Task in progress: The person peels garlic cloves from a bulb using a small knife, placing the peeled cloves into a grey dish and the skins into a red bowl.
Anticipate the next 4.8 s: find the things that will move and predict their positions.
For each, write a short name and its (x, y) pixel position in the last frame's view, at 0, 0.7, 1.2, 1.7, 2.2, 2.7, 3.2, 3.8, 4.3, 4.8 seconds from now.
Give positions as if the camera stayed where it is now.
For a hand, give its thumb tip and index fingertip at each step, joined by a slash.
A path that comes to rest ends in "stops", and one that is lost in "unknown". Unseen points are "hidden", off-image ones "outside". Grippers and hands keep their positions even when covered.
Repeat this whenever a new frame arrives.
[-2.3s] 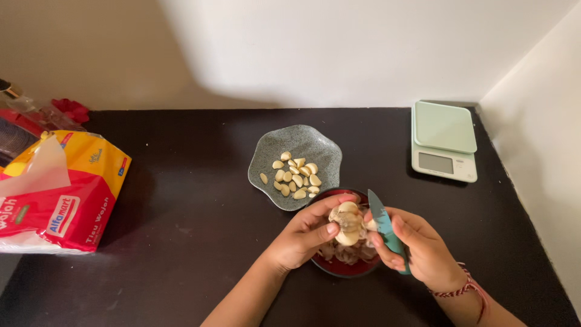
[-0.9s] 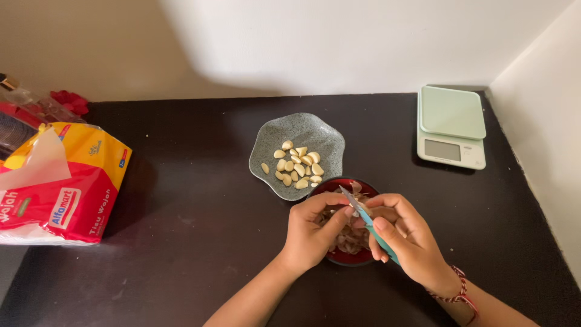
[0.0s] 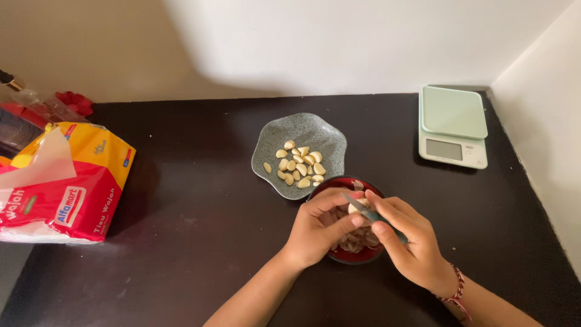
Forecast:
small teal knife: (373, 216) (373, 217) (369, 218) (372, 213) (369, 217) (380, 204) (371, 219) (367, 221) (377, 210) (369, 216)
garlic clove: (358, 208) (353, 206) (354, 210) (368, 220) (350, 203) (326, 186) (345, 195) (350, 207) stops
left hand: (360, 219)/(363, 197) (354, 213)/(354, 199) (361, 220)/(360, 210) (362, 224)/(366, 217) (355, 211)/(351, 196) (329, 193)/(319, 179) (344, 204)/(345, 188) (356, 213)/(351, 201) (351, 211)/(348, 196) (352, 210)/(348, 199)
right hand: (378, 226)/(371, 194) (377, 226)/(365, 194) (377, 228)/(367, 197) (381, 222)/(364, 202) (377, 224)/(359, 198) (388, 212)/(369, 190) (378, 226)/(366, 196) (373, 229)/(358, 205) (381, 217)/(366, 193) (376, 224)/(361, 200)

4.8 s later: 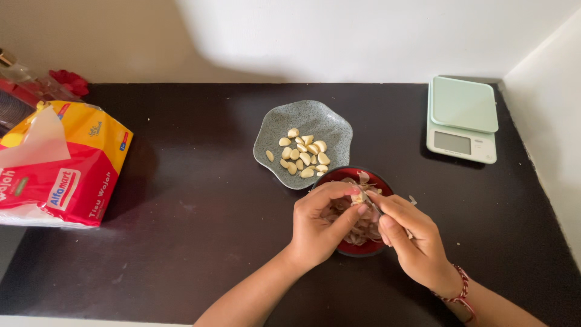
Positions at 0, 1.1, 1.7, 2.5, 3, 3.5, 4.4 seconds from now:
small teal knife: (379, 211) (374, 211) (375, 213) (372, 211) (390, 196) (375, 212) (381, 209)
garlic clove: (359, 197) (337, 178) (363, 194) (357, 188) (346, 193) (356, 194) (358, 196)
left hand: (362, 205)/(357, 193) (333, 184)/(330, 175) (359, 205)/(357, 186) (352, 198)/(356, 183) (341, 192)/(352, 185) (349, 195)/(358, 185) (360, 207)/(360, 191)
right hand: (385, 220)/(370, 194) (381, 222)/(370, 195) (384, 222)/(372, 192) (381, 222)/(367, 198) (396, 211)/(386, 184) (382, 223)/(379, 186) (388, 218)/(373, 193)

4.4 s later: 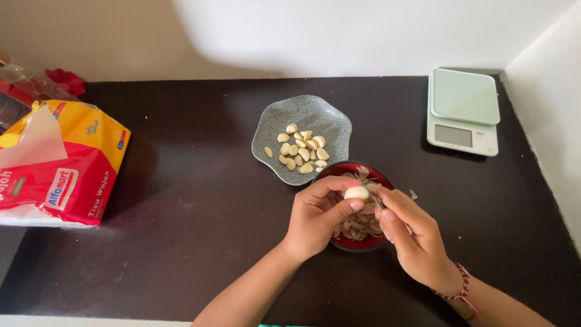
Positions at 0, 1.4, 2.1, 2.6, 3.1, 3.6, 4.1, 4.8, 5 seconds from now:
small teal knife: (380, 205) (398, 188) (370, 201) (369, 211) (372, 211) (386, 199) (393, 192) (383, 202) (379, 199)
garlic clove: (356, 193) (333, 180) (335, 176) (339, 179) (352, 187) (347, 186) (323, 172) (332, 177) (332, 177)
left hand: (359, 204)/(358, 187) (328, 182)/(340, 169) (329, 179)/(331, 170) (335, 182)/(340, 168) (348, 194)/(352, 178) (339, 187)/(350, 174) (320, 176)/(316, 155) (327, 179)/(329, 167) (328, 180)/(329, 167)
right hand: (387, 214)/(372, 189) (404, 200)/(394, 168) (383, 220)/(372, 195) (378, 220)/(364, 196) (382, 222)/(368, 198) (394, 212)/(382, 185) (400, 207)/(391, 179) (389, 209)/(375, 185) (385, 213)/(382, 187)

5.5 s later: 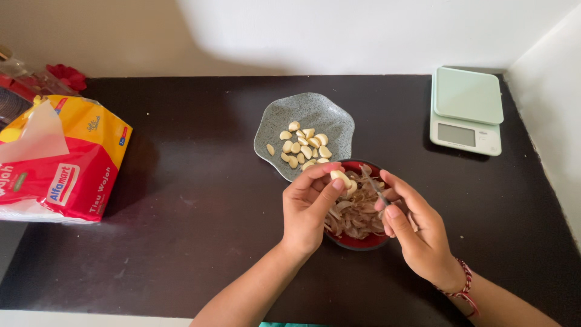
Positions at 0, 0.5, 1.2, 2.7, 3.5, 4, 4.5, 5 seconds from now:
small teal knife: (384, 200) (377, 208) (382, 204) (387, 200) (384, 201) (396, 197) (337, 148) (361, 170)
garlic clove: (340, 178) (366, 188) (362, 190) (367, 198) (356, 187) (370, 203) (310, 158) (314, 160)
left hand: (339, 183)/(339, 168) (356, 196)/(354, 183) (362, 199)/(360, 187) (362, 199)/(363, 190) (353, 191)/(350, 182) (366, 199)/(369, 191) (310, 154)/(308, 150) (334, 177)/(336, 173)
right hand: (392, 210)/(384, 175) (383, 219)/(375, 185) (391, 216)/(380, 187) (393, 212)/(385, 182) (392, 210)/(389, 174) (377, 205)/(374, 190) (329, 154)/(327, 146) (355, 179)/(349, 174)

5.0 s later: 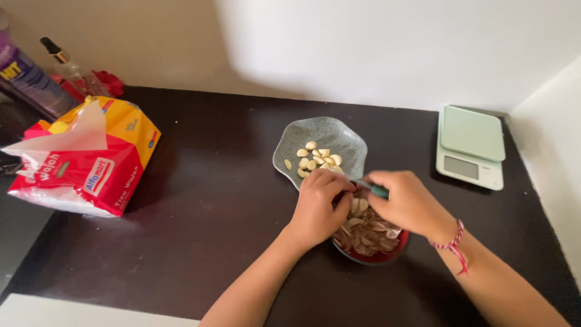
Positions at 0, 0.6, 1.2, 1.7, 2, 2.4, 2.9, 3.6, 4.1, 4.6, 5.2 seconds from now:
small teal knife: (375, 189) (376, 201) (401, 206) (407, 221) (383, 225) (383, 224) (384, 224) (384, 222) (389, 218) (397, 207) (390, 213)
garlic bulb: (358, 205) (363, 208) (365, 215) hidden hidden hidden hidden hidden hidden (363, 200) (363, 200)
garlic clove: hidden hidden (380, 210) (377, 205) (374, 204) (373, 209) (376, 207) (374, 206) (376, 208) (368, 194) (368, 195)
left hand: (349, 194)/(351, 190) (355, 217)/(351, 210) (380, 227)/(378, 200) (378, 211)/(380, 194) (366, 207)/(379, 193) (375, 215)/(377, 203) (375, 214)/(379, 209) (371, 210)/(378, 207) (375, 210)/(378, 208) (368, 201)/(367, 188) (365, 202)/(373, 186)
right hand: (368, 197)/(363, 192) (372, 211)/(368, 197) (388, 210)/(380, 200) (399, 227)/(393, 193) (390, 235)/(381, 204) (393, 235)/(380, 208) (393, 235)/(380, 206) (392, 232)/(381, 208) (396, 228)/(380, 205) (406, 219)/(392, 196) (396, 225)/(390, 202)

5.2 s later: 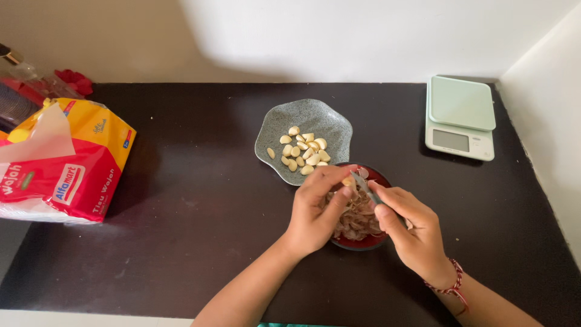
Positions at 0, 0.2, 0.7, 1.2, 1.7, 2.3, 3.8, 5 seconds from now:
small teal knife: (374, 197) (372, 206) (369, 209) (368, 207) (377, 206) (378, 198) (376, 201) (392, 189)
garlic clove: (349, 182) (358, 191) (360, 193) (355, 189) (357, 193) (339, 176) (357, 188) (344, 176)
left hand: (346, 189)/(353, 171) (357, 195)/(361, 183) (357, 201)/(362, 195) (357, 201)/(360, 194) (356, 202)/(355, 192) (336, 183)/(336, 168) (355, 194)/(359, 183) (341, 186)/(342, 172)
right hand: (381, 210)/(374, 185) (378, 218)/(374, 185) (376, 219)/(366, 191) (376, 218)/(365, 192) (383, 215)/(370, 187) (384, 209)/(373, 181) (384, 211)/(372, 187) (397, 204)/(390, 177)

